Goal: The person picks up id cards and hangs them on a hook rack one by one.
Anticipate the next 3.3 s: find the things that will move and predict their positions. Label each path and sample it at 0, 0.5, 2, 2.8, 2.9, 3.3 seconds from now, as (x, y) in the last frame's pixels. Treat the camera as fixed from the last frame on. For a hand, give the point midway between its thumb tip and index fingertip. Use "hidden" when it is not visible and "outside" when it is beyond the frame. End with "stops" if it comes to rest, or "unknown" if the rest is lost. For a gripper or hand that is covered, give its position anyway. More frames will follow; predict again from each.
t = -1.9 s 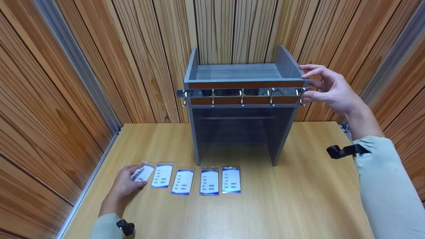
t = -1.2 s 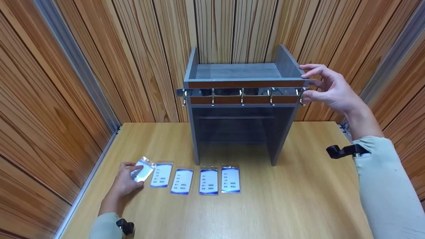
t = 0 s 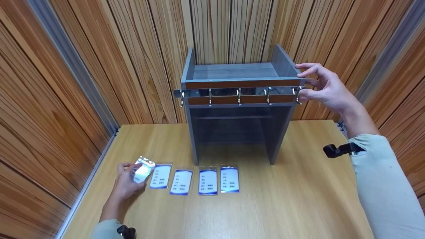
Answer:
blue and white ID card in clear holder: (143, 170) (146, 168) (164, 156) (172, 144) (173, 142) (176, 134)
left hand: (148, 173) (151, 170) (169, 155) (177, 144) (178, 142) (182, 133)

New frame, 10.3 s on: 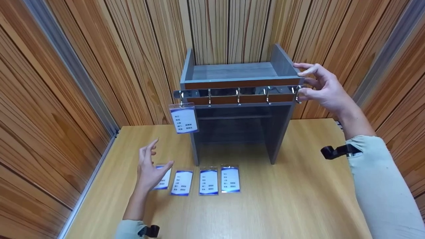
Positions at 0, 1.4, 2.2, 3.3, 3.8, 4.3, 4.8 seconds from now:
blue and white ID card in clear holder: (163, 177) (163, 177) (162, 175) (162, 172) (162, 171) stops
left hand: (168, 150) (170, 165) (169, 171) (166, 172) (167, 173) (167, 171) (167, 169)

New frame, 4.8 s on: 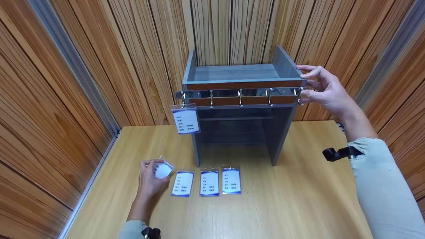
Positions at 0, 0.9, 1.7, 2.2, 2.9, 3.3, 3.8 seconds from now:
blue and white ID card in clear holder: (163, 169) (168, 165) (178, 163) (185, 161) (194, 154) (197, 149) (202, 141)
left hand: (168, 170) (173, 163) (183, 161) (190, 158) (198, 151) (203, 146) (206, 138)

